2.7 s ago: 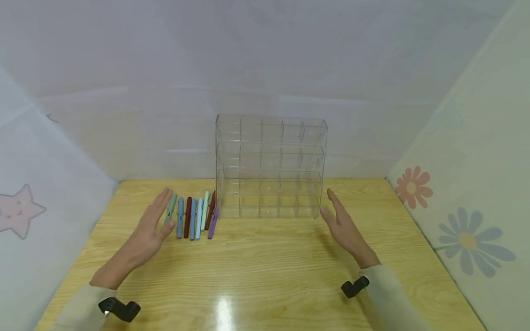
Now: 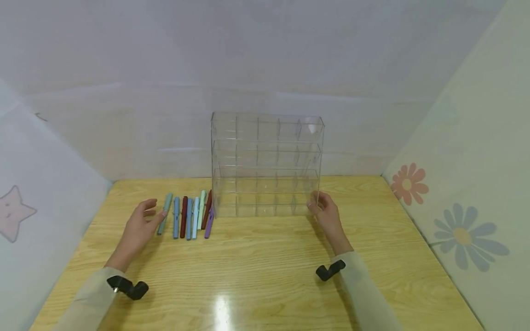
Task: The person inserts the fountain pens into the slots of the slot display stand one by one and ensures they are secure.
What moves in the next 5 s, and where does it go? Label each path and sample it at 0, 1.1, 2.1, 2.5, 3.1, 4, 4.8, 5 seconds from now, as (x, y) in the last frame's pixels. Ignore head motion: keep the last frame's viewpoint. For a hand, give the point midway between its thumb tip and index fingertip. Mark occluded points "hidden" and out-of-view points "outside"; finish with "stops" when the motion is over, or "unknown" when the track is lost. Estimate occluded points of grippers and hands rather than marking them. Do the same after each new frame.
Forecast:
teal green fountain pen: (165, 213) (165, 213) (162, 212) (160, 213) (151, 211) (155, 201) (167, 196) (171, 197)
left hand: (154, 204) (159, 205) (160, 207) (156, 206) (148, 201) (152, 191) (165, 183) (169, 183)

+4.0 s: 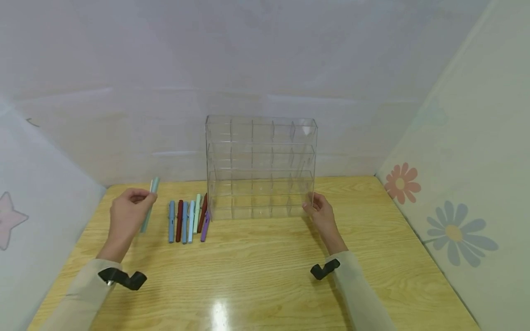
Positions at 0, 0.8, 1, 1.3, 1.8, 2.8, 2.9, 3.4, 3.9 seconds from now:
teal green fountain pen: (150, 205) (163, 199) (166, 200) (171, 201) (185, 199) (217, 198) (220, 199) (231, 201) (242, 200)
left hand: (147, 194) (160, 186) (164, 187) (171, 187) (184, 187) (213, 188) (215, 189) (225, 192) (236, 192)

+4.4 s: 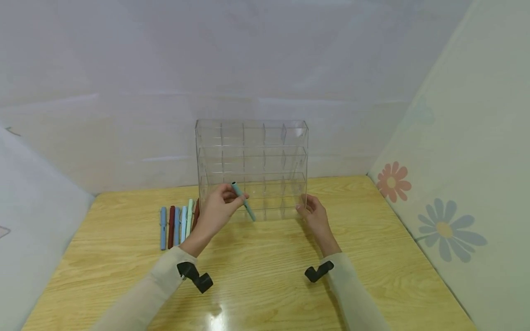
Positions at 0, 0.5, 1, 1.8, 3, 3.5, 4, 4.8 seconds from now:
teal green fountain pen: (244, 201) (253, 198) (257, 197) (267, 193) (281, 200) (284, 202) stops
left hand: (237, 195) (243, 194) (247, 194) (258, 191) (273, 200) (276, 202) (277, 205) (274, 201)

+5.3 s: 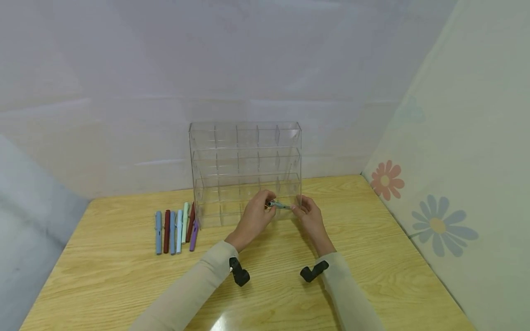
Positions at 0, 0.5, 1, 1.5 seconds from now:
left hand: (270, 203) (269, 202) (262, 201) (243, 195)

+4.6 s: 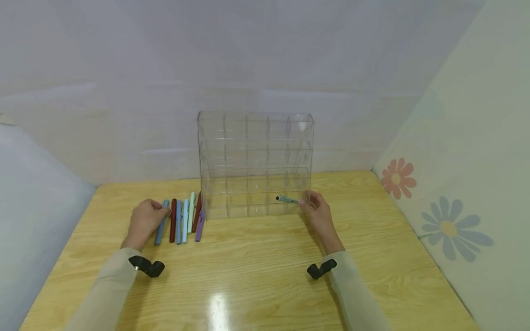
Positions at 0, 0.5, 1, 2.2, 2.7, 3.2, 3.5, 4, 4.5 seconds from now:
blue fountain pen: (162, 222) (161, 223) (157, 220) (162, 201) (170, 199) (184, 195) (192, 193) (203, 192) (216, 191)
left hand: (158, 209) (157, 209) (152, 203) (152, 176) (159, 176) (171, 173) (178, 171) (189, 172) (201, 173)

